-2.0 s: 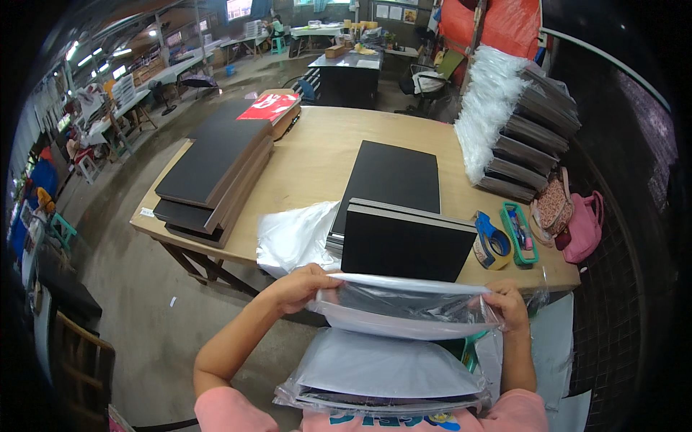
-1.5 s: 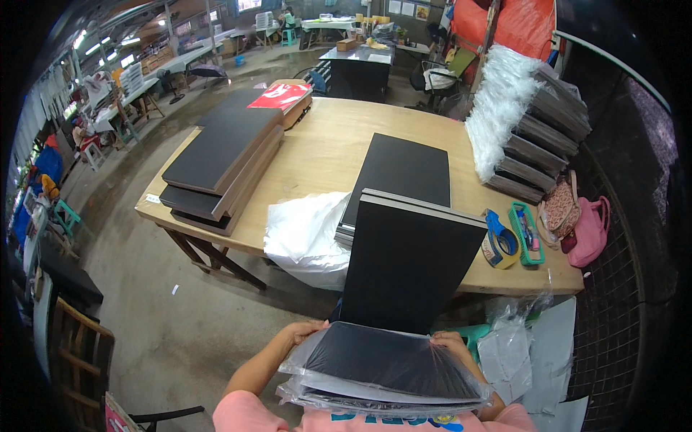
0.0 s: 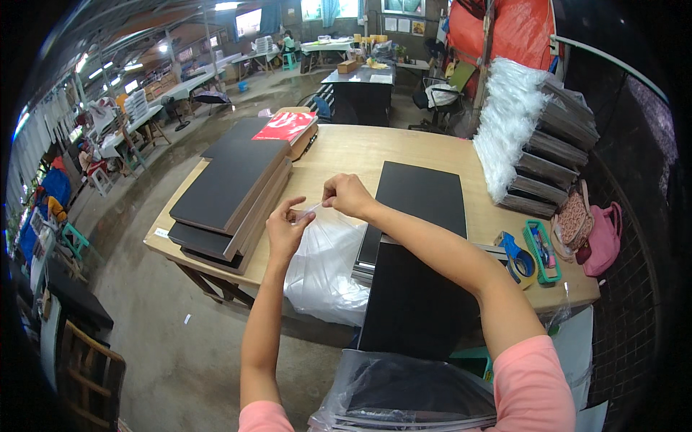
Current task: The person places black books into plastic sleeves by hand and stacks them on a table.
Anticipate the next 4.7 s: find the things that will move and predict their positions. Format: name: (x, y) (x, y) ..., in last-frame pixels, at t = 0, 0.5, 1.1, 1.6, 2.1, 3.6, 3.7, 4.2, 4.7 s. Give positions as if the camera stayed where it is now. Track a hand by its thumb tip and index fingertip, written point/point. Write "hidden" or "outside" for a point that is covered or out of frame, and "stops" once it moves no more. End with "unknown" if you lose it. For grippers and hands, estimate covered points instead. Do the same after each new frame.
clear plastic sleeve: (322, 259) (318, 283) (397, 364) (445, 303) (433, 340) (414, 383) stops
thin black and white book: (419, 302) (419, 302) (419, 302) (440, 316) (429, 341) (415, 386) stops
left hand: (316, 214)/(307, 200) (298, 285)/(305, 288) (296, 317)/(326, 327) (375, 294)/(388, 273) (353, 325)/(355, 329) (310, 206)/(310, 202) (321, 202)/(321, 198) (319, 207)/(301, 177) (323, 208)/(301, 180)
right hand: (328, 204)/(329, 200) (321, 274)/(322, 275) (517, 383)/(498, 387) (515, 285)/(513, 273) (500, 343)/(491, 337) (408, 259)/(407, 247) (363, 218)/(361, 203) (335, 203)/(336, 198) (331, 195)/(330, 193)

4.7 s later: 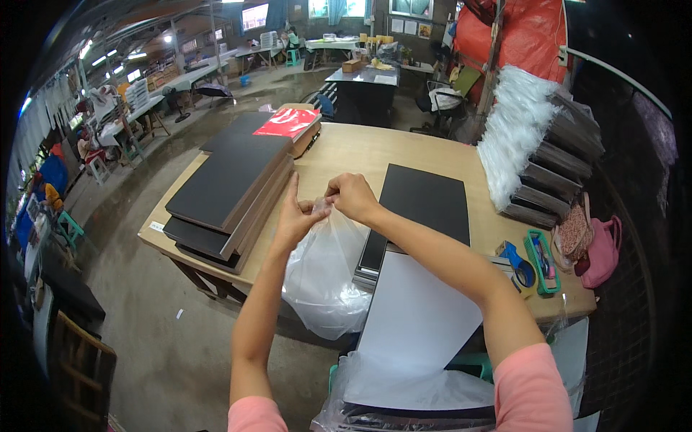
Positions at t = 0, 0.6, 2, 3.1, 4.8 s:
clear plastic sleeve: (327, 270) (334, 337) (433, 352) (420, 400) (420, 400)
thin black and white book: (419, 310) (419, 310) (426, 352) (420, 400) (420, 400)
clear plastic sleeve: hidden (320, 265) (320, 265) (324, 284) (326, 269)
left hand: (324, 210)/(302, 179) (294, 326)/(306, 332) (353, 330)/(361, 328) (313, 228)/(303, 227) (312, 210)/(315, 212)
right hand: (332, 197)/(331, 195) (373, 340)/(370, 341) (494, 349)/(491, 353) (436, 340)/(431, 320) (333, 203)/(335, 199)

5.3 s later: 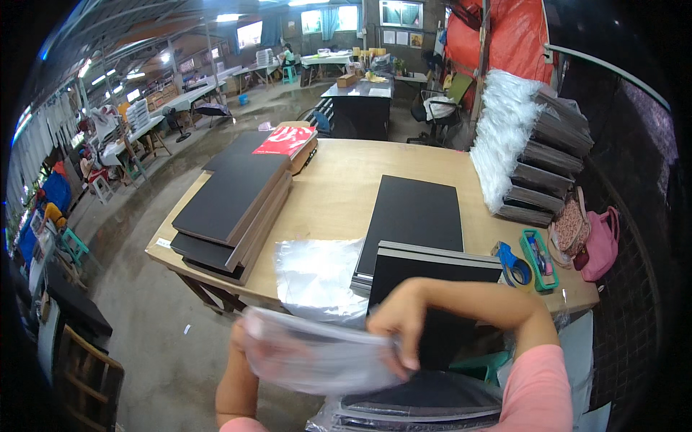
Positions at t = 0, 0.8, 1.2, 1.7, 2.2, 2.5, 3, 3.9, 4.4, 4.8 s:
clear plastic sleeve: (322, 354) (436, 301) (431, 328) (413, 379) (406, 390) (408, 388) (412, 378) stops
thin black and white book: (438, 319) (427, 315) (429, 343) (413, 383) (408, 393) (411, 391) (412, 381) stops
clear plastic sleeve: (317, 275) (317, 275) (317, 275) (317, 275) (317, 275) (317, 275) (324, 293) (327, 277) (337, 323) (333, 373)
left hand: (257, 333)/(284, 330) (377, 288)/(373, 266) (372, 316)/(370, 325) (351, 359)/(356, 367) (329, 339)/(317, 336) (289, 277)/(280, 267) (297, 264)/(294, 260) (319, 225)/(308, 208) (315, 331)/(329, 347) (258, 343)/(297, 356)
right hand: (411, 372)/(397, 376) (499, 293)/(498, 283) (504, 317)/(500, 316) (465, 375)/(464, 376) (457, 372)/(456, 374) (449, 370)/(452, 369) (403, 303)/(406, 293) (333, 214)/(332, 213) (336, 322)/(336, 322) (391, 372)/(397, 371)

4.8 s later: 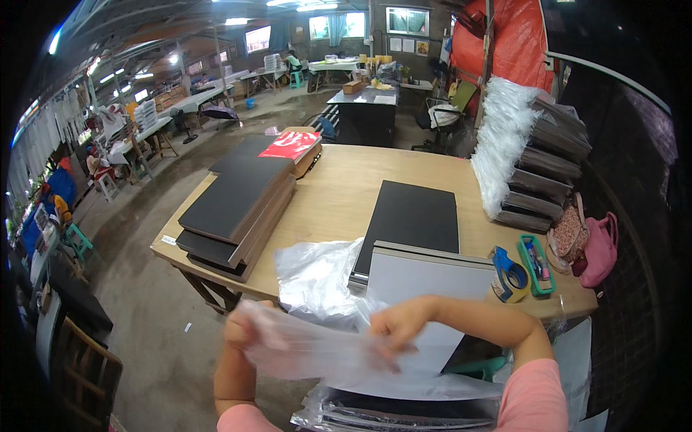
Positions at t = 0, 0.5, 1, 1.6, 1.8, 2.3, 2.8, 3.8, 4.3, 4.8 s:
clear plastic sleeve: (314, 348) (435, 343) (434, 315) (411, 350) (399, 389) (410, 394) stops
thin black and white book: (422, 302) (422, 302) (422, 302) (407, 355) (404, 389) (411, 397) stops
clear plastic sleeve: (317, 275) (317, 275) (317, 275) (317, 275) (317, 275) (317, 275) (322, 288) (412, 343) (436, 343) (432, 310)
thin black and white book: hidden hidden hidden (412, 316) (412, 316) (412, 316) (412, 316) (412, 316) (412, 316) (425, 322)
left hand: (250, 327)/(288, 343) (374, 328)/(387, 305) (367, 299)/(364, 283) (349, 321)/(358, 334) (346, 354)/(355, 364) (311, 306)/(311, 295) (314, 231)/(316, 236) (337, 385)/(356, 373) (366, 345)/(387, 326) (367, 296)/(380, 285)
right hand: (380, 365)/(387, 365) (514, 324)/(498, 332) (500, 318)/(499, 311) (485, 356)/(478, 361) (456, 379)/(455, 381) (453, 374)/(460, 373) (324, 241)/(324, 230) (454, 328)/(445, 331) (517, 339)/(512, 334) (503, 297)/(500, 286)

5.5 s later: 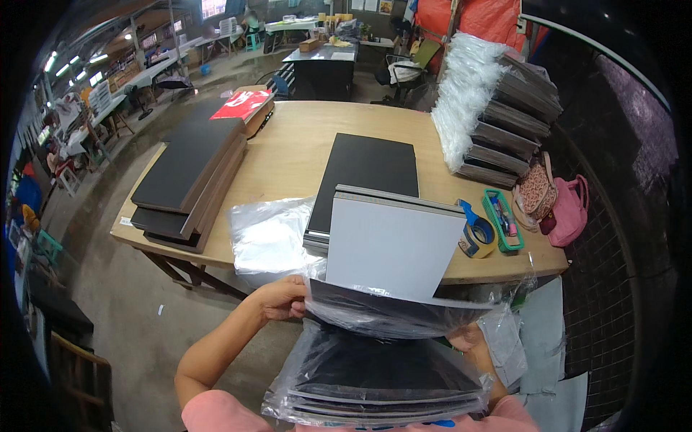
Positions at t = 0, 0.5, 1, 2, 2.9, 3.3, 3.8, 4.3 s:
clear plastic sleeve: (395, 311) (383, 357) (377, 361) (378, 391) (378, 391) (378, 391) (378, 391) hidden
thin black and white book: (391, 311) (385, 359) (380, 363) (374, 369) (374, 369) (374, 369) (374, 369) hidden
clear plastic sleeve: (272, 240) (272, 240) (272, 240) (269, 240) (372, 336) (396, 244) (385, 308) (379, 354)
thin black and white book: (391, 248) (391, 248) (391, 248) (391, 248) (391, 248) (383, 276) (383, 311) (381, 354)
left hand: (319, 293)/(318, 294) (311, 322)/(315, 326) (314, 324)/(310, 330) (251, 203)/(265, 214) (279, 290)/(304, 304) (325, 235)/(332, 218) (310, 304)/(312, 307) (281, 277)/(267, 267)
right hand: (457, 316)/(450, 306) (422, 336)/(422, 338) (412, 335)/(413, 338) (270, 192)/(271, 190) (493, 361)/(474, 361) (478, 232)/(473, 225) (453, 316)/(445, 316) (414, 334)/(417, 338)

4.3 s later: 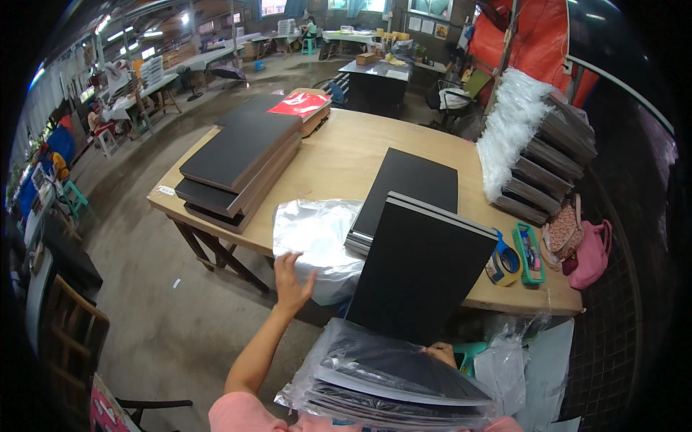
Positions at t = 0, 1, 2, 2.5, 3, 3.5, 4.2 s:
clear plastic sleeve: (317, 243) (300, 233) (306, 232) (309, 261) (324, 255) (317, 272) (437, 271)
left hand: (313, 270)/(302, 258) (299, 197)/(289, 179) (312, 193)/(317, 199) (304, 260)/(314, 246) (309, 271)/(310, 267) (287, 300)/(291, 314) (364, 265)/(363, 253)
right hand: (426, 349)/(428, 353) (306, 199)/(307, 195) (326, 186)/(327, 186) (322, 264)/(328, 264) (323, 240)/(315, 238) (313, 293)/(306, 296) (491, 295)/(492, 292)

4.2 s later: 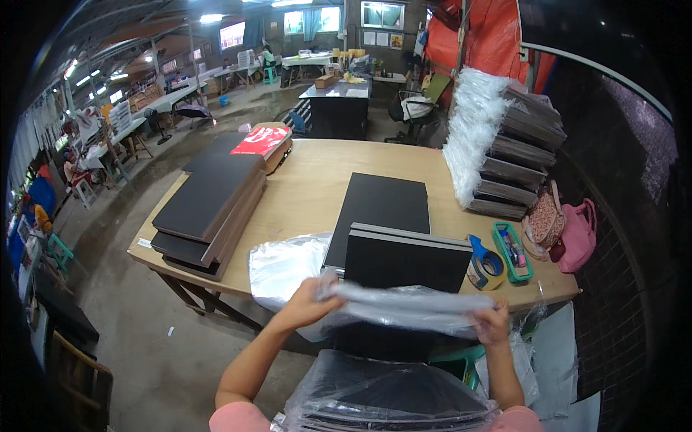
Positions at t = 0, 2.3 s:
clear plastic sleeve: (402, 308) (403, 356)
thin black and white book: (402, 275) (406, 347)
left hand: (342, 300)/(340, 288) (329, 331)/(337, 333)
right hand: (477, 308)/(477, 305) (473, 337)/(462, 338)

